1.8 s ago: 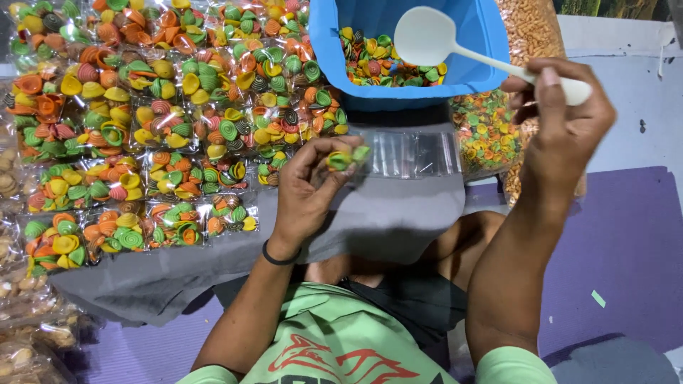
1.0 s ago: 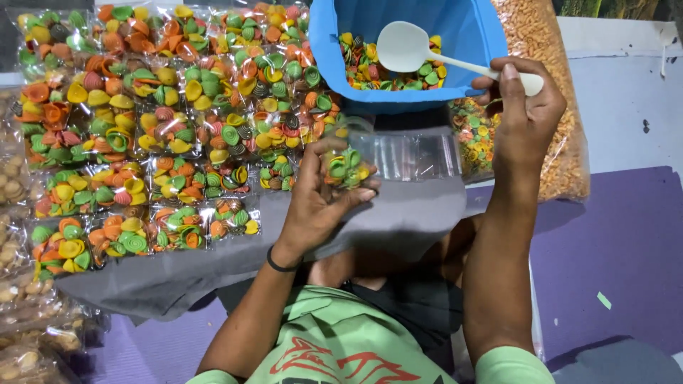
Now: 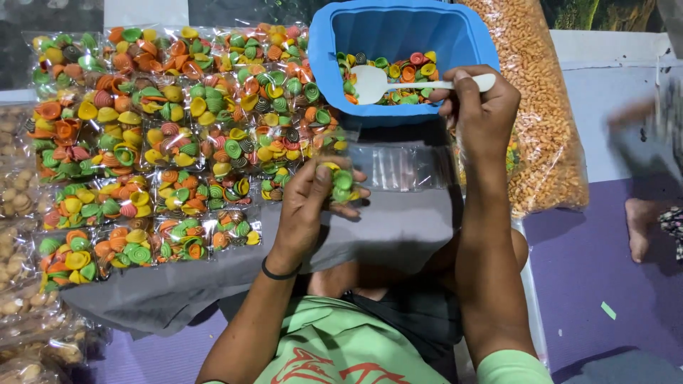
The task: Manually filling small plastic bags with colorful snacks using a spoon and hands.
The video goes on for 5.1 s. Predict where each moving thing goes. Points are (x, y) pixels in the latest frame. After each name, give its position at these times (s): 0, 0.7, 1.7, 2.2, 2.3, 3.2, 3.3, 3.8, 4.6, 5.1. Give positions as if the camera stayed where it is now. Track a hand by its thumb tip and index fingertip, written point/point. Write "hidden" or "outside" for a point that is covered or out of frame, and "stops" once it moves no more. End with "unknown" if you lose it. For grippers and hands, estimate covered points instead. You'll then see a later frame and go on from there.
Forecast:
white plastic spoon: (420, 84) (447, 84) (449, 86) (455, 100) (455, 107) (444, 90) (439, 98) (435, 90) stops
small clear snack bag: (339, 181) (342, 180) (335, 189) (338, 200) (338, 203) (339, 189) (337, 187) (357, 194) (354, 171) (366, 191)
left hand: (325, 170)/(348, 163) (316, 169)/(346, 148) (343, 180)/(356, 169) (304, 171)/(358, 160) (305, 171)/(362, 166) (355, 196)/(358, 179) (354, 199)/(350, 163) (369, 219)/(360, 166) (359, 191)/(352, 170) (368, 214)/(365, 189)
right hand: (459, 76)/(449, 75) (501, 78)/(488, 75) (505, 85)/(494, 79) (524, 93)/(513, 92) (527, 100)/(518, 98) (477, 96)/(478, 89) (469, 98)/(494, 80) (382, 183)/(380, 182) (361, 200)/(364, 200) (390, 178)/(389, 172)

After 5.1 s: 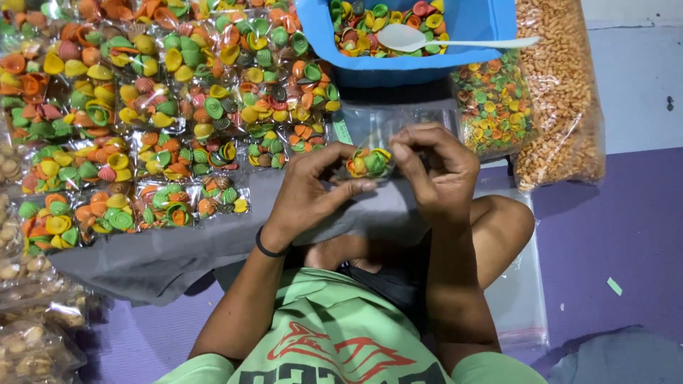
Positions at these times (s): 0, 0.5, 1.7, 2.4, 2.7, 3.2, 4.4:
small clear snack bag: (369, 161) (370, 161) (353, 183) (352, 183) (324, 195) (277, 177) (281, 179)
left hand: (370, 186)/(368, 159) (357, 151)/(372, 149) (348, 168)/(355, 155) (347, 185)/(343, 164) (330, 204)/(312, 184) (282, 185)/(284, 186) (419, 191)/(414, 152)
right hand: (396, 147)/(396, 140) (388, 147)/(390, 151) (377, 167)/(374, 163) (370, 179)/(374, 157) (342, 197)/(350, 178) (347, 193)/(354, 174) (439, 128)/(488, 95)

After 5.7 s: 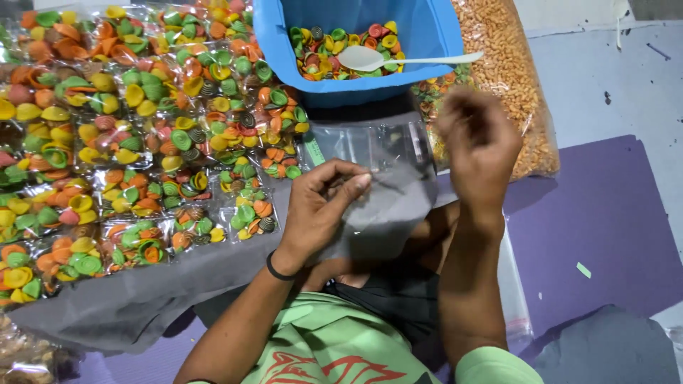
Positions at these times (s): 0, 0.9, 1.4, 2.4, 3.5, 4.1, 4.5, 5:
white plastic spoon: (409, 61) (420, 46) (421, 63) (454, 75) (442, 116) (465, 58) (402, 53) (412, 59)
small clear snack bag: (376, 194) (347, 195) (348, 202) (322, 173) (333, 179) (328, 185) (331, 190) (332, 190)
left hand: (365, 185)/(370, 176) (342, 175)/(353, 179) (354, 187)/(346, 174) (320, 163)/(311, 141) (338, 190)/(330, 149) (338, 190)/(335, 153) (339, 186)/(345, 165) (347, 191)/(338, 156)
right hand: (445, 118)/(452, 93) (450, 54)/(438, 57) (468, 57)/(461, 59) (536, 64)/(531, 66) (532, 94)/(516, 97) (545, 54)/(535, 60) (438, 45)/(431, 47) (467, 46)/(454, 49)

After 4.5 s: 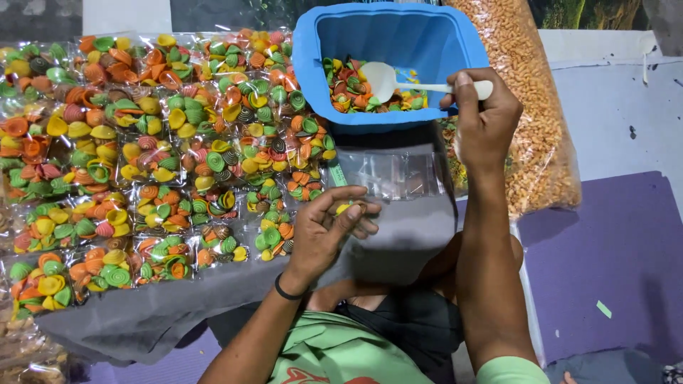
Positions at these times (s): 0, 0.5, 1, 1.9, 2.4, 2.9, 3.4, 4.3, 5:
white plastic spoon: (424, 86) (432, 92) (460, 99) (467, 157) (484, 114) (424, 88) (440, 90) (463, 144) (481, 105)
left hand: (359, 212)/(364, 190) (366, 217)/(357, 181) (342, 204)/(359, 181) (343, 206)/(355, 176) (354, 211)/(359, 177) (346, 201)/(356, 181) (325, 201)/(352, 171) (316, 203)/(349, 172) (372, 231)/(376, 213)
right hand: (459, 80)/(451, 81) (486, 81)/(474, 84) (527, 93)/(524, 91) (547, 143)/(534, 142) (570, 112)/(554, 110) (458, 81)/(450, 82) (496, 85)/(486, 83) (543, 135)/(537, 131) (555, 116)/(546, 112)

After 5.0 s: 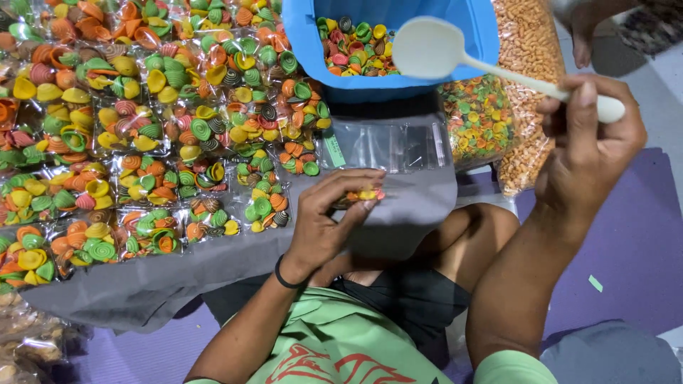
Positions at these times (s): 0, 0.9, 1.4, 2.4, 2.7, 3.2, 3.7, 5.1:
white plastic spoon: (499, 73) (455, 51) (464, 49) (468, 50) (471, 52) (475, 70) (461, 104) (430, 51)
small clear snack bag: (361, 196) (354, 185) (345, 188) (351, 175) (351, 176) (350, 180) (348, 178) (345, 198)
left hand: (375, 207)/(379, 188) (354, 175)/(361, 170) (332, 158)/(351, 149) (362, 189)/(359, 157) (364, 187)/(352, 143) (365, 190)/(354, 144) (363, 189)/(353, 146) (336, 184)/(340, 182)
right hand: (582, 86)/(571, 82) (510, 42)/(497, 46) (526, 47)/(514, 44) (536, 52)/(529, 48) (541, 54)/(532, 49) (565, 66)/(558, 62) (550, 95)/(536, 91) (367, 179)/(368, 174)

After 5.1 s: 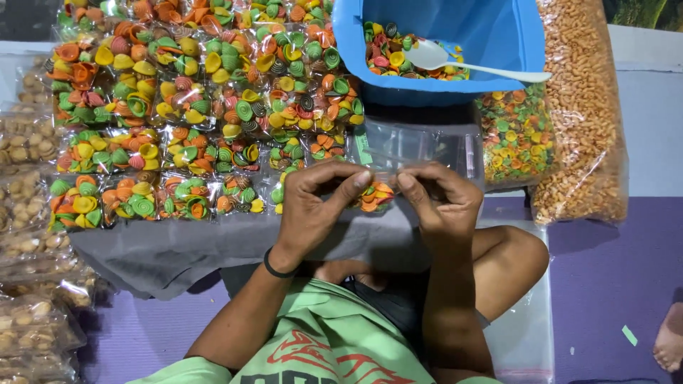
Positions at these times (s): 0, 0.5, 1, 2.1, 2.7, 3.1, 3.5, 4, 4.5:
white plastic spoon: (476, 68) (476, 68) (476, 68) (476, 68) (476, 68) (476, 68) (476, 68) (476, 68) (499, 61)
small clear snack bag: (376, 193) (363, 242) (360, 233) (334, 182) (341, 177) stops
small clear snack bag: hidden hidden hidden hidden hidden hidden (444, 144) (434, 213) (404, 210)
left hand: (369, 178)/(372, 177) (352, 233)/(367, 230) (343, 242)/(347, 234) (313, 201)/(311, 197) (321, 208)/(319, 203) (351, 218)/(351, 213) (357, 221)/(358, 215) (413, 239)/(390, 157) (402, 203)/(402, 212)
right hand: (399, 178)/(401, 174) (383, 246)/(382, 227) (377, 245)/(388, 200) (331, 205)/(329, 189) (441, 155)/(470, 148) (477, 150)/(491, 138) (495, 146)/(492, 146) (489, 184)/(505, 180) (554, 62)/(593, 52)

